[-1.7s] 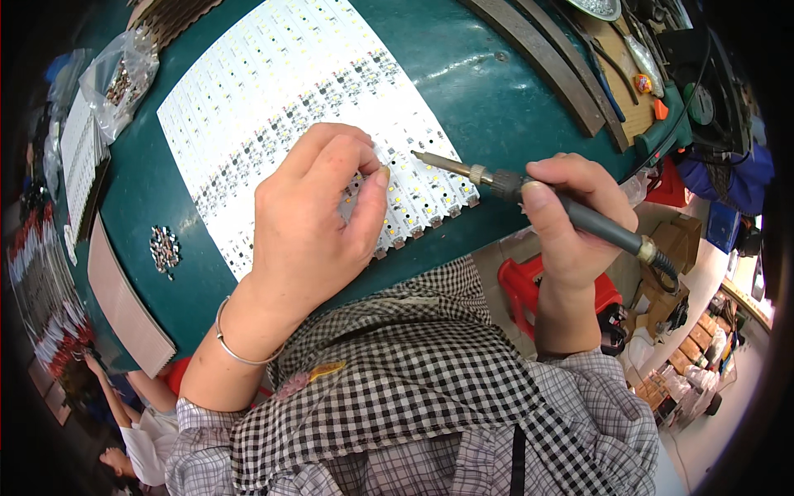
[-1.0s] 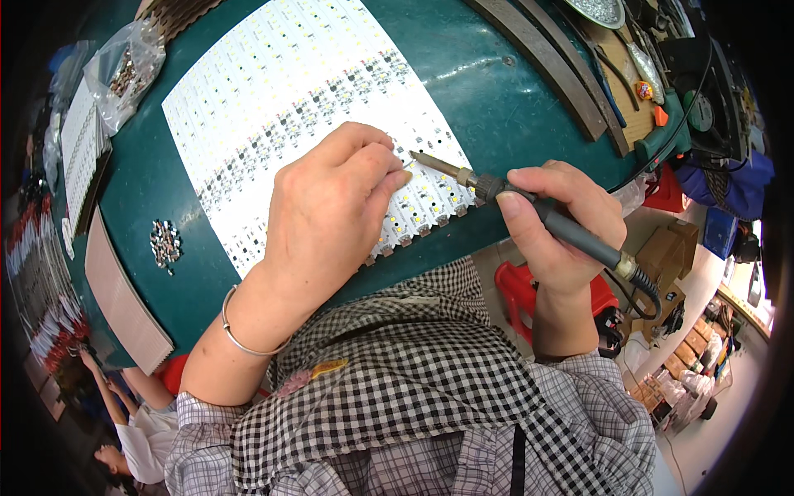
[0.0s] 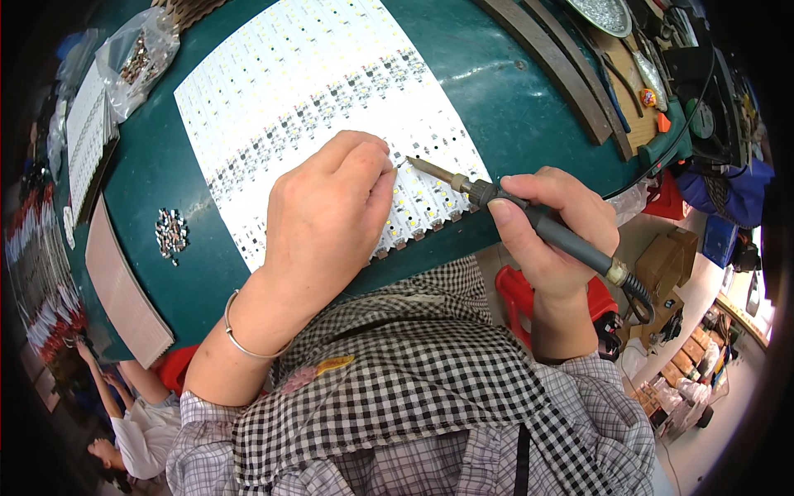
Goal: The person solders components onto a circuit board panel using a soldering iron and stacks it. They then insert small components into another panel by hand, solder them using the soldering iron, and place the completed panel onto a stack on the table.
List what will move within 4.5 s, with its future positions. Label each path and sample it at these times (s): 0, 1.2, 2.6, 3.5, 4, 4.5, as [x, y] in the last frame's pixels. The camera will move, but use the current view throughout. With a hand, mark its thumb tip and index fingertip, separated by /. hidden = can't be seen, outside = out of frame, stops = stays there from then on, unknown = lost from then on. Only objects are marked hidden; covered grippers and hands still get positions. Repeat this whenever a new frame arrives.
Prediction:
soldering iron with dark grey handle: [499, 200] [489, 206] [472, 218] [459, 221] [470, 218] [448, 228]
thin solder wire: [396, 169] [372, 181] [362, 193] [367, 188] [332, 201] [350, 198]
left hand: [381, 174]/[379, 171] [359, 188]/[357, 186] [350, 201]/[345, 201] [357, 194]/[353, 191] [321, 209]/[314, 209] [335, 201]/[333, 201]
right hand: [493, 202]/[513, 186] [486, 203]/[501, 184] [468, 226]/[485, 203] [457, 230]/[475, 206] [473, 222]/[487, 201] [444, 238]/[461, 212]

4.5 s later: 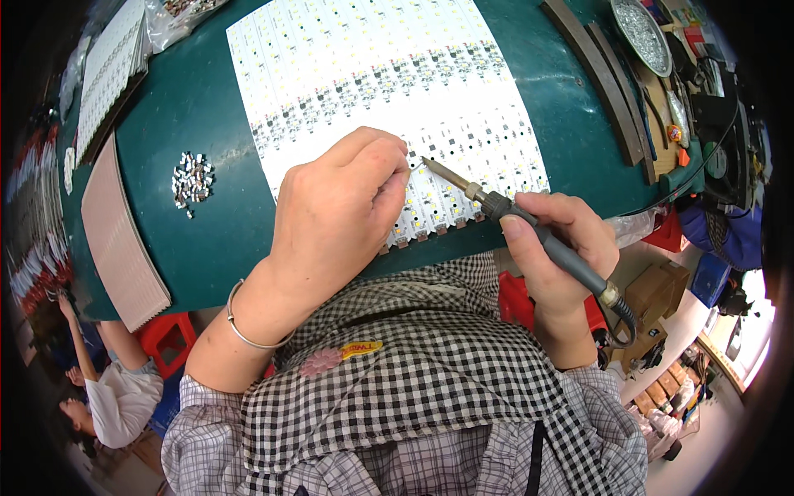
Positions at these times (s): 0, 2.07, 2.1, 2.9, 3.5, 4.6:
soldering iron with dark grey handle: [509, 213] [669, 133] [687, 124] [537, 214] [471, 227] [454, 231]
thin solder wire: [412, 170] [366, 180] [365, 180] [368, 189] [375, 180] [349, 191]
left hand: [395, 170]/[395, 169] [361, 185]/[357, 180] [358, 186]/[352, 181] [354, 196]/[347, 196] [361, 186]/[357, 186] [337, 195]/[332, 197]
right hand: [503, 222]/[522, 200] [666, 120]/[675, 113] [674, 111]/[685, 107] [543, 216]/[565, 192] [466, 234]/[481, 214] [451, 242]/[466, 218]

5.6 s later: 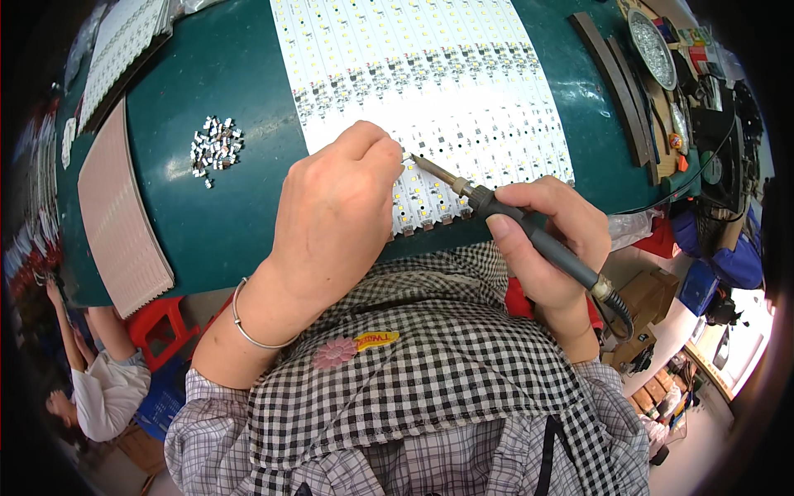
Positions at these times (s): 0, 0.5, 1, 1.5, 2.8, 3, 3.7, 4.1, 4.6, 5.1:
soldering iron with dark grey handle: [494, 210] [513, 200] [493, 208] [676, 115] [548, 173] [551, 185] [538, 195] [483, 215] [471, 223] [570, 161]
thin solder wire: [404, 159] [375, 168] [403, 159] [309, 162] [383, 165] [358, 177] [370, 181] [375, 180] stops
left hand: [387, 167]/[382, 167] [361, 174]/[360, 173] [386, 168]/[389, 167] [296, 177]/[292, 166] [361, 168]/[359, 172] [340, 181]/[341, 183] [353, 186]/[351, 191] [362, 187]/[358, 191] stops
right hand: [491, 222]/[505, 197] [519, 206]/[531, 185] [490, 218]/[503, 197] [671, 94]/[683, 89] [552, 178]/[560, 143] [537, 213]/[560, 165] [535, 203]/[549, 176] [477, 229]/[493, 203] [460, 239]/[479, 209] [564, 166]/[586, 141]

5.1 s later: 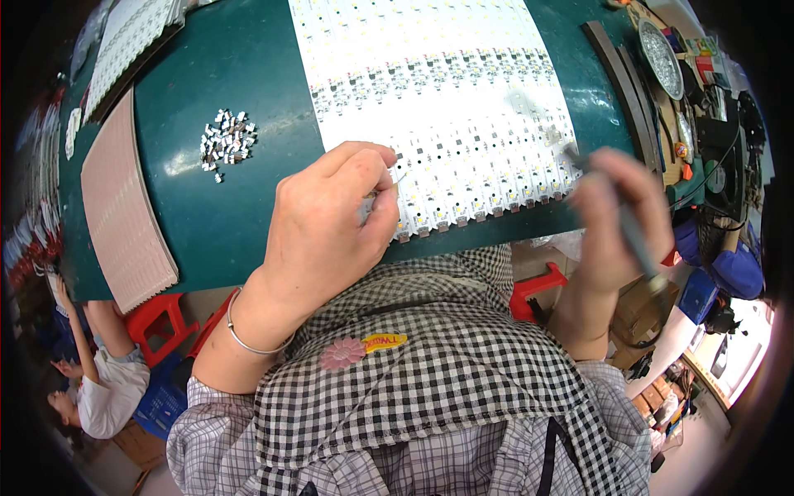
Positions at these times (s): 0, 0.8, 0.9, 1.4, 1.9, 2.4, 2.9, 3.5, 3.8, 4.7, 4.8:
soldering iron with dark grey handle: [586, 169] [511, 211] [506, 211] [508, 206] [502, 223] [477, 221] [471, 229] [488, 228] [468, 234] [450, 235] [447, 237]
thin solder wire: [397, 182] [400, 169] [400, 172] [400, 167] [364, 182] [381, 178] [385, 175] [336, 194] [352, 184] [367, 178] [369, 178]
left hand: [382, 184]/[379, 188] [384, 173]/[385, 171] [386, 173]/[387, 172] [386, 172]/[385, 171] [359, 182]/[352, 180] [368, 183]/[368, 184] [373, 183]/[365, 180] [342, 191]/[335, 193] [340, 191]/[333, 190] [353, 182]/[355, 179] [355, 182]/[357, 178]
right hand: [580, 173]/[601, 150] [517, 225]/[533, 196] [507, 224]/[524, 198] [512, 223]/[527, 192] [504, 240]/[523, 211] [479, 241]/[494, 212] [473, 247]/[490, 216] [487, 248]/[509, 217] [469, 252]/[488, 222] [449, 258]/[465, 226] [447, 260]/[462, 228]

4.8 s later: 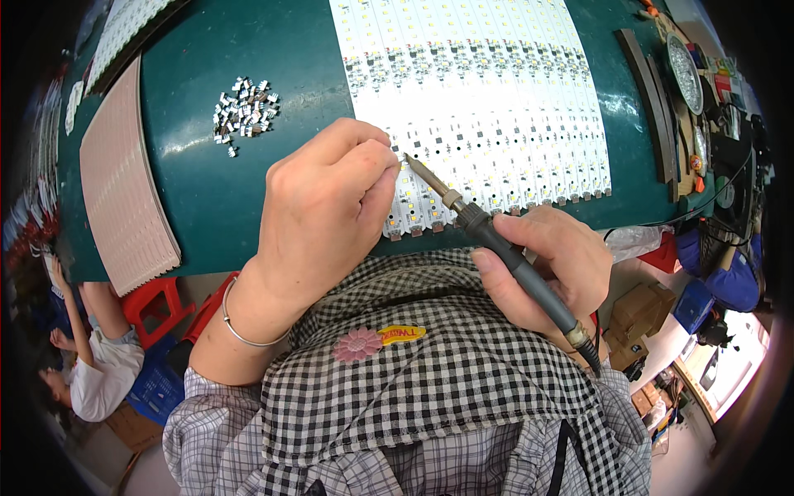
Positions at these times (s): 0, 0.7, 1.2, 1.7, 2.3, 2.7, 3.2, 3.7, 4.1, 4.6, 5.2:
soldering iron with dark grey handle: [483, 229] [687, 129] [512, 231] [475, 227] [469, 228] [464, 234] [730, 175] [687, 136] [615, 105] [671, 152] [659, 133]
white LED circuit board panel: [469, 64] [469, 64] [469, 64] [469, 64] [469, 64] [469, 64] [469, 64] [469, 64] [478, 65] [541, 4] [500, 221]
thin solder wire: [401, 161] [344, 154] [367, 165] [375, 168] [379, 169] [377, 175] [342, 201] [311, 226] [340, 221] [257, 98] hidden
left hand: [384, 165]/[388, 161] [332, 167]/[327, 160] [350, 173]/[346, 177] [359, 175]/[356, 182] [363, 172]/[362, 174] [362, 177]/[361, 180] [365, 178]/[363, 178] [316, 145]/[313, 140] [359, 135]/[346, 104] [334, 94]/[308, 67] [327, 141]/[319, 130]
right hand: [479, 254]/[500, 221] [687, 108]/[699, 107] [508, 251]/[548, 238] [466, 249]/[503, 230] [462, 252]/[495, 232] [464, 257]/[494, 235] [711, 135]/[723, 126] [672, 121]/[679, 108] [595, 117]/[601, 100] [648, 110]/[673, 103] [606, 159]/[618, 138]

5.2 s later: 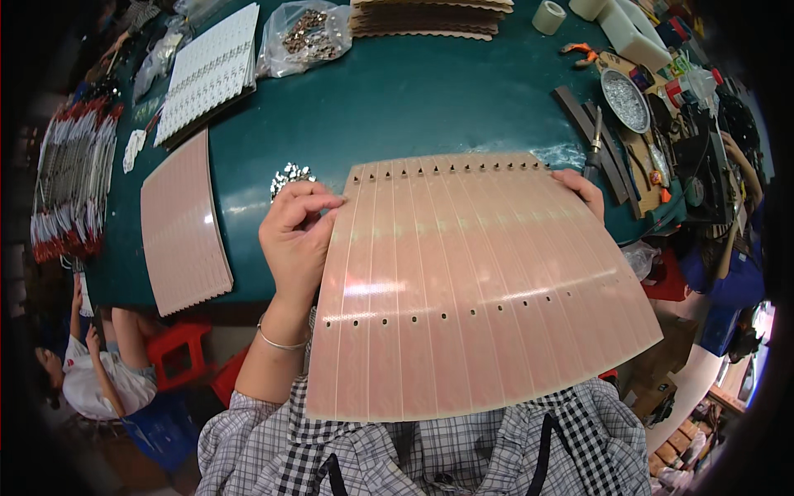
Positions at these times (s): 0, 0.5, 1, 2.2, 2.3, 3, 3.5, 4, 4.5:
soldering iron with dark grey handle: [593, 164] [590, 157] [590, 155] [589, 147] [592, 145] [585, 145] [572, 207] [554, 279] [551, 283]
white LED circuit board panel: [465, 260] [467, 260] [463, 262] [516, 272] [505, 280] [421, 154] [436, 215] [434, 219] [432, 221]
left hand: [343, 209]/[338, 201] [335, 201]/[331, 191] [333, 201]/[329, 187] [371, 286]/[446, 196] [398, 232]/[441, 173] [377, 173]/[438, 167] [416, 249]/[471, 244] [421, 245]/[468, 259] [415, 245]/[467, 262]
right hand: [552, 200]/[559, 181] [551, 188]/[563, 165] [550, 187]/[561, 165] [555, 179]/[565, 159] [558, 177]/[567, 157] [547, 145]/[564, 135] [586, 229]/[576, 186] [556, 283]/[564, 266] [550, 283]/[560, 270]

